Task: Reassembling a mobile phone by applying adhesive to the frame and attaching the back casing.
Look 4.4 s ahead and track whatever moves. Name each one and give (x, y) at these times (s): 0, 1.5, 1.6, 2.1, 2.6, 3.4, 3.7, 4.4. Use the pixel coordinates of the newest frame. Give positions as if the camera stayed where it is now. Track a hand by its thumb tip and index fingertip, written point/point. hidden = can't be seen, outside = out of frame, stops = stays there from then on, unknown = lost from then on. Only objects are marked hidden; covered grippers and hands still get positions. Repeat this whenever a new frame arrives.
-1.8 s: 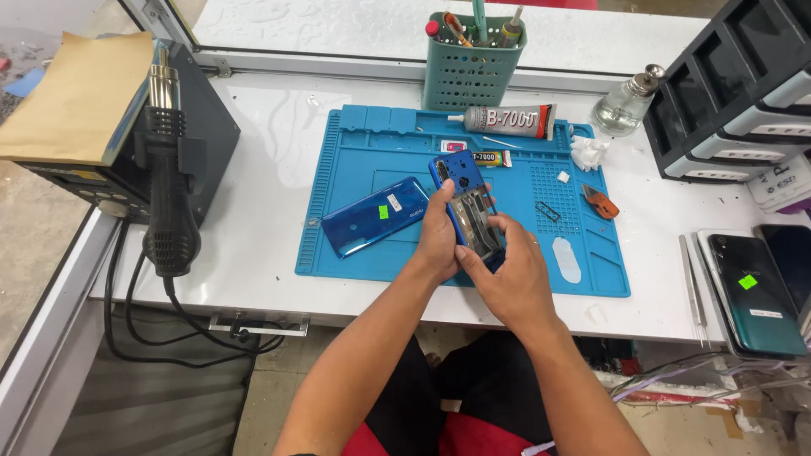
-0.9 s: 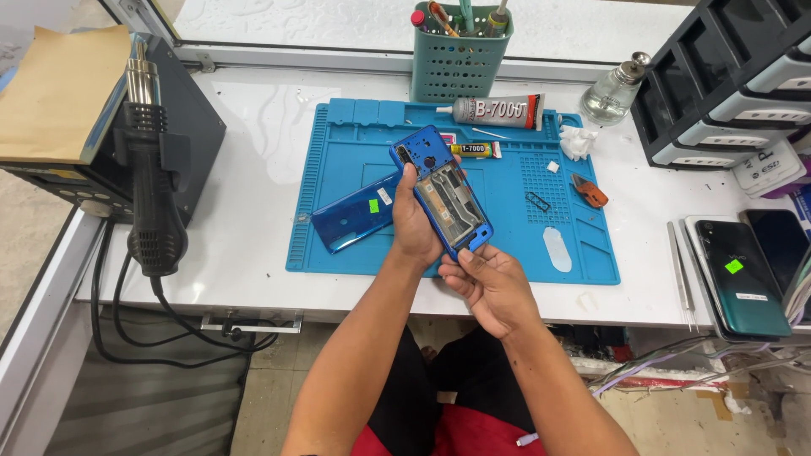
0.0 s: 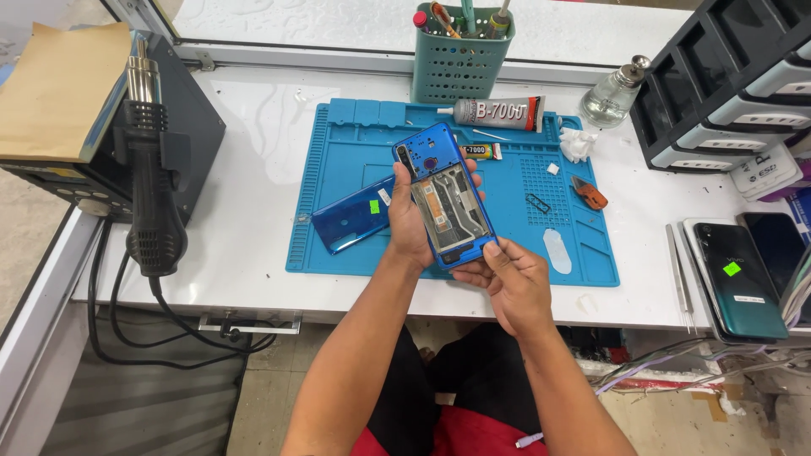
blue phone with open back: (445, 196) (487, 236) (487, 236) (485, 242) (482, 244) (486, 251) (492, 224) (491, 229)
left hand: (396, 162)/(462, 151) (473, 184)/(515, 201) (474, 182)/(517, 201) (488, 178)/(504, 213) (517, 196)/(497, 217) (516, 211)/(505, 226) (535, 210)/(511, 208) (490, 235)/(488, 226)
right hand: (489, 242)/(469, 239) (521, 171)/(512, 191) (521, 172)/(514, 193) (526, 178)/(528, 206) (522, 182)/(525, 220) (526, 198)/(532, 227) (557, 190)/(525, 174) (516, 224)/(498, 215)

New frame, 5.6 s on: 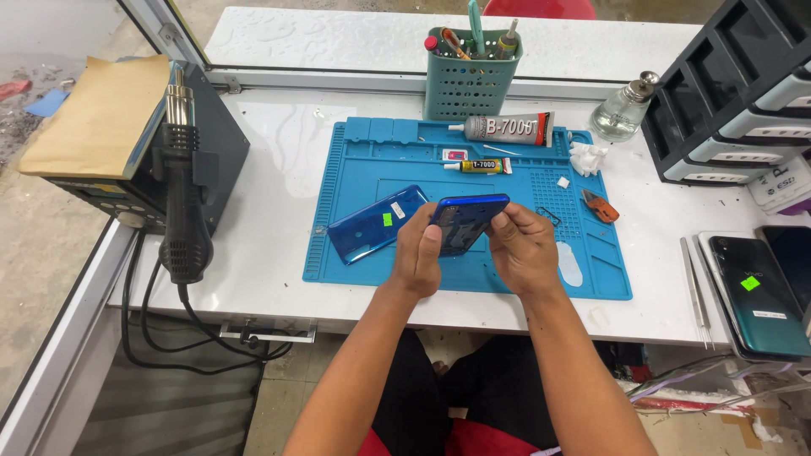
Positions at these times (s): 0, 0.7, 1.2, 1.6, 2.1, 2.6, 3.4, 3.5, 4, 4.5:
blue phone with open back: (466, 222) (485, 209) (467, 211) (470, 229) (461, 216) (456, 217) (594, 211) (593, 212) (590, 222) (585, 226)
left hand: (434, 222)/(463, 224) (441, 218)/(473, 222) (440, 205)/(464, 206) (439, 206)/(457, 208) (451, 198)/(487, 184) (448, 197)/(468, 192) (512, 209)/(525, 198) (526, 217)/(531, 201) (555, 224)/(541, 204) (536, 209)/(528, 208)
right hand: (500, 214)/(485, 201) (509, 206)/(501, 192) (483, 221)/(476, 253) (493, 229)/(495, 255) (503, 211)/(497, 245) (486, 242)/(487, 212) (600, 220)/(585, 202) (611, 222)/(602, 218) (589, 230)/(587, 217) (582, 234)/(581, 212)

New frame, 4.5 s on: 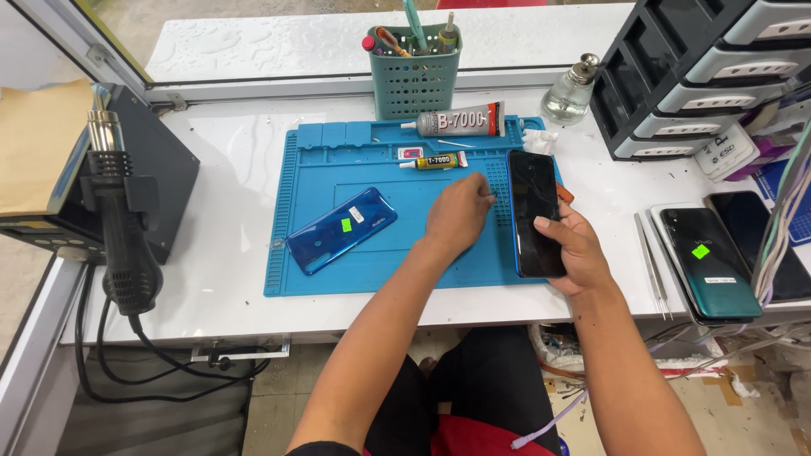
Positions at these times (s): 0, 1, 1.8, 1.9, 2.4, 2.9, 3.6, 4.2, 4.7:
blue phone with open back: (536, 214) (475, 234) (484, 246) (484, 245) (490, 253) stops
small dark SIM tray: (492, 198) (424, 202) (400, 188) stops
left hand: (492, 201)/(484, 201) (420, 191)/(414, 190) (424, 194)/(443, 198) (424, 193)/(441, 196) (435, 204)/(456, 192) (435, 208)/(447, 206) (431, 204)/(448, 213) (437, 212)/(452, 211) (438, 211)/(454, 207)
right hand: (533, 222)/(531, 200) (481, 242)/(466, 228) (492, 247)/(450, 239) (493, 245)/(455, 241) (497, 252)/(456, 238) (498, 255)/(452, 236) (498, 262)/(455, 237) (501, 261)/(456, 236) (500, 260)/(460, 233)

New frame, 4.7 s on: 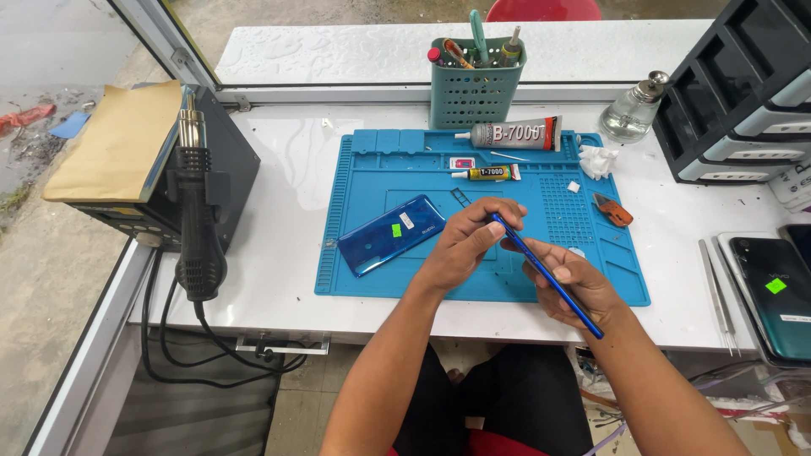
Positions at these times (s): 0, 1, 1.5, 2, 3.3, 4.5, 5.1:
blue phone with open back: (546, 275) (549, 241) (546, 249) (547, 252) (536, 255) (542, 261) (542, 261)
small dark SIM tray: (460, 198) (464, 199) (497, 199) (507, 204) (491, 212) (495, 216) (495, 219)
left hand: (500, 223)/(516, 220) (465, 207)/(452, 194) (486, 199)/(477, 208) (494, 204)/(488, 215) (483, 213)/(480, 223) (481, 217)/(483, 225) (479, 223)/(481, 231)
right hand: (556, 276)/(513, 246) (552, 250)/(544, 221) (548, 259)/(537, 221) (550, 262)/(537, 224) (541, 264)/(526, 228) (555, 266)/(525, 232) (554, 267)/(523, 230)

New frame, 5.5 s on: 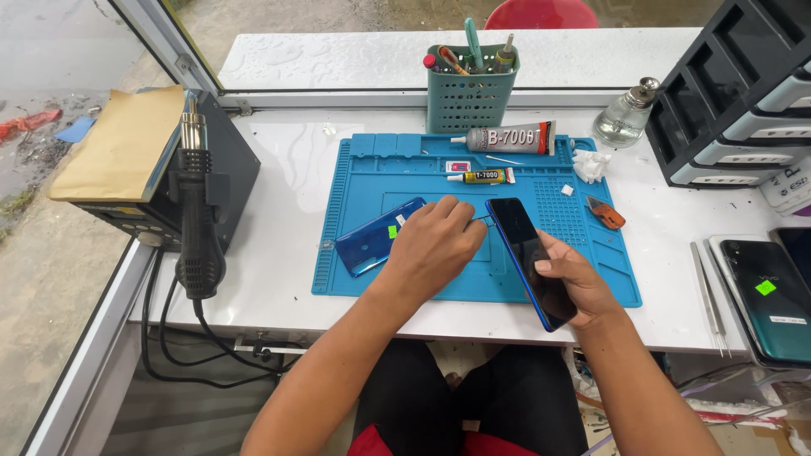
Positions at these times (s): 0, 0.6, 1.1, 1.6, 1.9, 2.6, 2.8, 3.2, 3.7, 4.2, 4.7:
small dark SIM tray: (483, 220) hidden hidden hidden hidden hidden hidden hidden hidden (491, 214) (464, 220)
left hand: (466, 230)/(470, 231) (463, 235)/(469, 230) (470, 218)/(484, 188) (480, 214)/(509, 191) (485, 219)/(509, 192) (486, 215)/(515, 194) (490, 221)/(514, 193) (500, 231)/(512, 198) (494, 220)/(515, 196) (486, 209)/(489, 204) (451, 213)/(455, 230)
right hand: (538, 267)/(517, 230) (525, 273)/(511, 238) (535, 274)/(510, 232) (539, 274)/(512, 232) (540, 274)/(513, 231) (543, 275)/(512, 230) (542, 274)/(513, 229) (544, 276)/(514, 230) (543, 275)/(513, 230) (535, 270)/(518, 231) (518, 259)/(517, 234)

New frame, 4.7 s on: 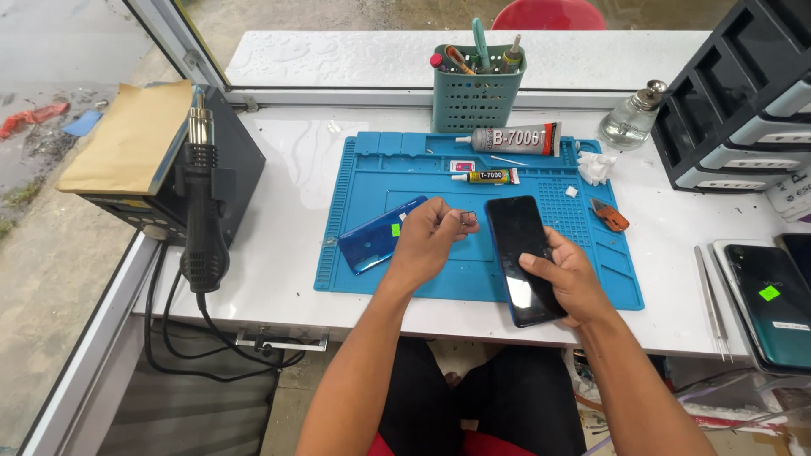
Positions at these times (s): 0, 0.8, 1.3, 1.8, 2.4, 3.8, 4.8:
blue phone with open back: (525, 260) (526, 254) (556, 237) (564, 244) (510, 258) (487, 254) (490, 257)
blue back cover with green sticker: (384, 236) (396, 232) (404, 226) (440, 222) (442, 238) (485, 248) (512, 233)
small dark SIM tray: (468, 219) (405, 162) stops
left hand: (455, 212)/(458, 229) (408, 233)/(383, 208) (404, 257)/(390, 217) (412, 225)/(421, 219) (417, 225)/(433, 227) (448, 230)/(448, 229) (451, 250)/(454, 220)
right hand: (520, 259)/(520, 234) (522, 253)/(523, 229) (596, 239)/(549, 239) (594, 231)/(518, 223) (493, 243)/(492, 214) (488, 281)/(493, 241) (508, 257)/(516, 221)

